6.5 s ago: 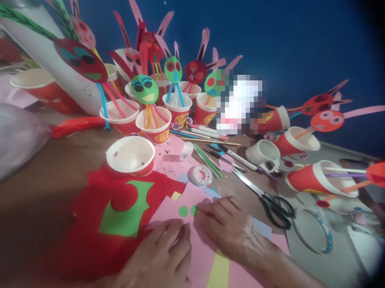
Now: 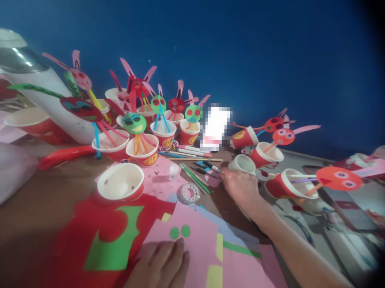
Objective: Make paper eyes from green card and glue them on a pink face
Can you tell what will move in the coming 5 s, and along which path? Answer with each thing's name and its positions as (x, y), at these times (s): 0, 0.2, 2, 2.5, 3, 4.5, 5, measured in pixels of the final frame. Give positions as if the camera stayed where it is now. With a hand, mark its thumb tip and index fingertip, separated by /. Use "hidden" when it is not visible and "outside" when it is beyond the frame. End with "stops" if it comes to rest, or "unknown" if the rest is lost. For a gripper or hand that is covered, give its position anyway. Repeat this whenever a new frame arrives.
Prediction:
white marker pen: (220, 172) (218, 172) (211, 269) (220, 254) (230, 239) (209, 229) (193, 237)
black marker cap: (206, 164) (207, 165) (163, 286) hidden hidden hidden hidden
small green card circle: (174, 233) (174, 233) (174, 233) (174, 233) (174, 233) (174, 233) (163, 236)
right hand: (223, 174)/(224, 175) (221, 174)/(225, 175) outside/(198, 271) unknown

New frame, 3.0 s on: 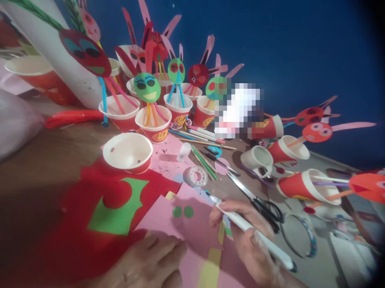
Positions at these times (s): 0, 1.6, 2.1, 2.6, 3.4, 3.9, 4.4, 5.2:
white marker pen: (250, 230) (216, 213) (199, 218) (204, 229) (211, 244) (214, 245) stops
small green card circle: (177, 211) (177, 211) (165, 212) (153, 213) (155, 215) (175, 210) (176, 210) (177, 207)
right hand: (251, 232)/(226, 210) (211, 240)/(207, 213) (199, 242)/(193, 228) (199, 237)/(193, 221) (195, 242)/(191, 225) (196, 243)/(193, 226) (195, 243)/(192, 224) (197, 239)/(192, 223)

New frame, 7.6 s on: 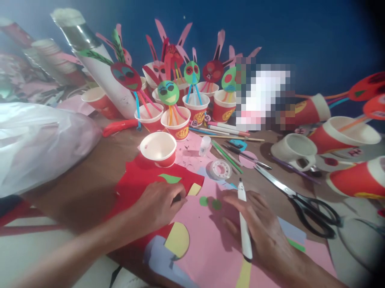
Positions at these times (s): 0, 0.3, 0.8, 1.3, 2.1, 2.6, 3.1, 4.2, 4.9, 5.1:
white marker pen: (244, 220) (246, 215) (248, 213) (300, 190) (321, 176) (318, 174) (335, 177) (320, 192) (277, 210) (277, 210)
black marker cap: (177, 198) (165, 214) (165, 213) (173, 201) (192, 194) (128, 195) (117, 195) (186, 195) hidden hidden
pink card sheet with cutouts: (211, 240) (212, 245) (220, 252) (262, 242) (269, 205) (266, 199) (275, 201) (270, 242) (255, 256) (254, 257)
yellow card sheet: (178, 239) (178, 239) (180, 250) (202, 239) (207, 250) (180, 211) (159, 218) (209, 246) (202, 252) (202, 252)
small green card circle: (203, 201) (199, 209) (204, 212) (242, 193) (256, 166) (256, 163) (267, 162) (252, 198) (230, 220) (230, 221)
small green card circle: (216, 205) (212, 210) (217, 213) (258, 195) (271, 171) (271, 168) (283, 169) (270, 200) (244, 218) (243, 219)
left hand: (183, 200)/(179, 205) (175, 214)/(170, 222) (179, 211)/(178, 215) (183, 199)/(183, 197) (198, 196)/(197, 195) (146, 194)/(141, 202) (142, 203)/(139, 207) (197, 194)/(197, 197) (205, 179)/(203, 180) (201, 180)/(201, 186)
right hand: (230, 215)/(224, 201) (230, 211)/(227, 195) (233, 206)/(228, 201) (270, 182)/(271, 184) (289, 166)/(289, 165) (288, 164)/(289, 162) (297, 164)/(302, 161) (281, 181)/(284, 181) (253, 203)/(252, 203) (253, 204)/(252, 203)

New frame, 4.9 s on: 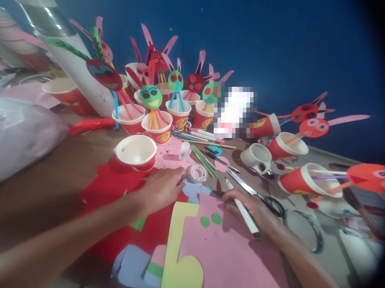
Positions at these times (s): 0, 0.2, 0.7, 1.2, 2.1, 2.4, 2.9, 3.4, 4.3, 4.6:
white marker pen: (242, 209) (242, 209) (242, 212) (240, 210) (249, 206) (247, 206) (236, 206) (232, 201) (242, 204) (242, 229)
pink card sheet with cutouts: (223, 252) (222, 254) (221, 256) (218, 250) (223, 251) (215, 250) (204, 245) (202, 245) (208, 244) (208, 244)
small green card circle: (205, 222) (205, 222) (205, 225) (204, 221) (205, 211) (201, 212) (186, 212) stops
small green card circle: (217, 218) (216, 219) (216, 222) (215, 218) (219, 212) (215, 212) (202, 212) stops
left hand: (183, 183)/(182, 184) (180, 184)/(179, 190) (166, 182)/(168, 180) (131, 221)/(131, 201) (155, 220)/(154, 227) (178, 212)/(177, 221) (192, 215)/(185, 226) (167, 207)/(165, 190) (195, 253)/(201, 240) (194, 250)/(201, 240)
right hand: (224, 204)/(224, 204) (224, 205)/(223, 204) (223, 208)/(222, 206) (222, 205)/(221, 203) (230, 200)/(227, 196) (226, 198)/(225, 198) (217, 198)/(215, 196) (223, 196)/(216, 190) (225, 203)/(222, 188) (233, 231)/(215, 206)

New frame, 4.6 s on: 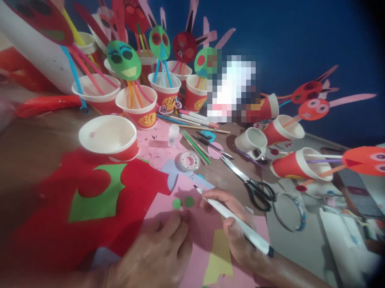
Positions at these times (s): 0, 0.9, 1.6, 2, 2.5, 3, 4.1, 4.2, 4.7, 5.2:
white marker pen: (236, 222) (219, 216) (229, 218) (226, 217) (225, 218) (226, 218) (234, 219) (234, 219) (239, 206) (224, 216)
left hand: (183, 245)/(191, 231) (181, 242)/(191, 229) (181, 236)/(193, 222) (181, 241)/(193, 223) (183, 237)/(193, 222) (182, 234)/(194, 216) (184, 238)/(193, 224) (184, 238)/(193, 224) (191, 237)/(193, 222) (184, 240)/(191, 227)
right hand: (227, 226)/(206, 196) (204, 222)/(193, 194) (203, 208)/(206, 210) (201, 206)/(203, 209) (197, 209)/(199, 210) (198, 208)/(200, 210) (205, 208)/(208, 212) (205, 208)/(208, 213) (211, 201)/(215, 206) (203, 210)/(205, 198)

